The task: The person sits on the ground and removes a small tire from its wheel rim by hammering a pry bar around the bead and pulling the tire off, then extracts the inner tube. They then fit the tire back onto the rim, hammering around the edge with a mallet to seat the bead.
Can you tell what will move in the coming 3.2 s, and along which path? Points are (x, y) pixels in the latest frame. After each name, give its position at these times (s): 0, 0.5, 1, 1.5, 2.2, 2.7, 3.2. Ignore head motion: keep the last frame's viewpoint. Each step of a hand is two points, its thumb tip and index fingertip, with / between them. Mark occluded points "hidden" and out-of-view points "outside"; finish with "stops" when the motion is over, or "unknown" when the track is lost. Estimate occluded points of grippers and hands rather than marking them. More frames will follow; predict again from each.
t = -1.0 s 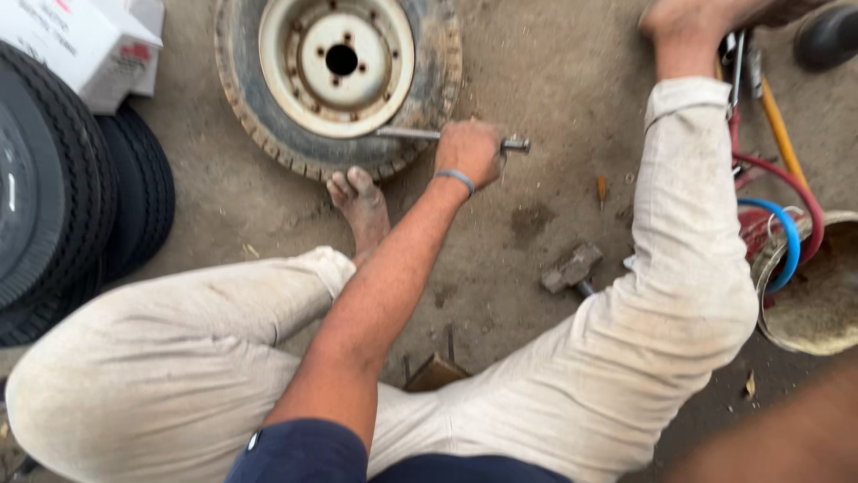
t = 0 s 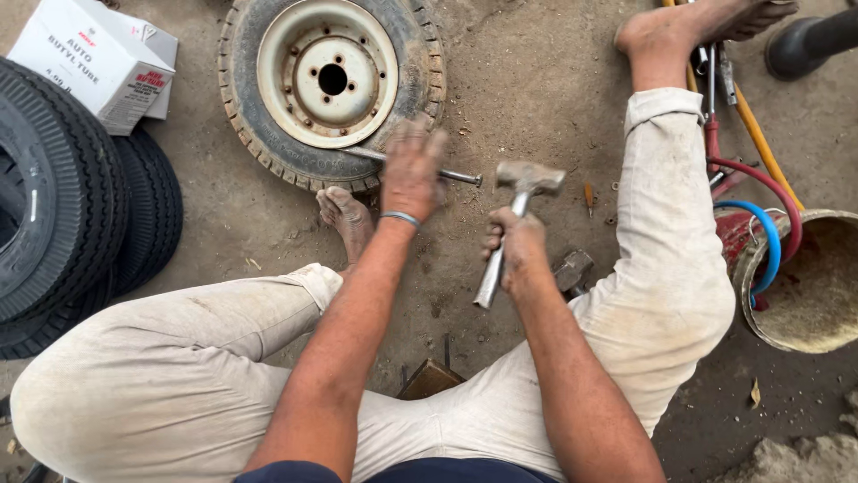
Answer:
small worn tire on white rim: (331, 78) (328, 84) (353, 77) stops
steel pry bar: (412, 165) (417, 176) (480, 100) (478, 141) (473, 136) (465, 144) (452, 147)
hammer with shiny steel handle: (511, 225) (548, 221) (650, 220) (652, 209) (621, 197) (798, 216) (560, 201)
left hand: (432, 175)/(436, 133) (391, 193)/(354, 127) (463, 112)/(461, 47) (521, 147)/(519, 147) (509, 144)/(506, 143) (508, 154)/(507, 149) (467, 157)/(460, 121)
right hand: (498, 213)/(505, 217) (538, 207)/(542, 212) (628, 208)/(634, 217) (640, 180)/(630, 186) (602, 173)/(601, 178) (813, 193)/(771, 207) (554, 172)/(556, 190)

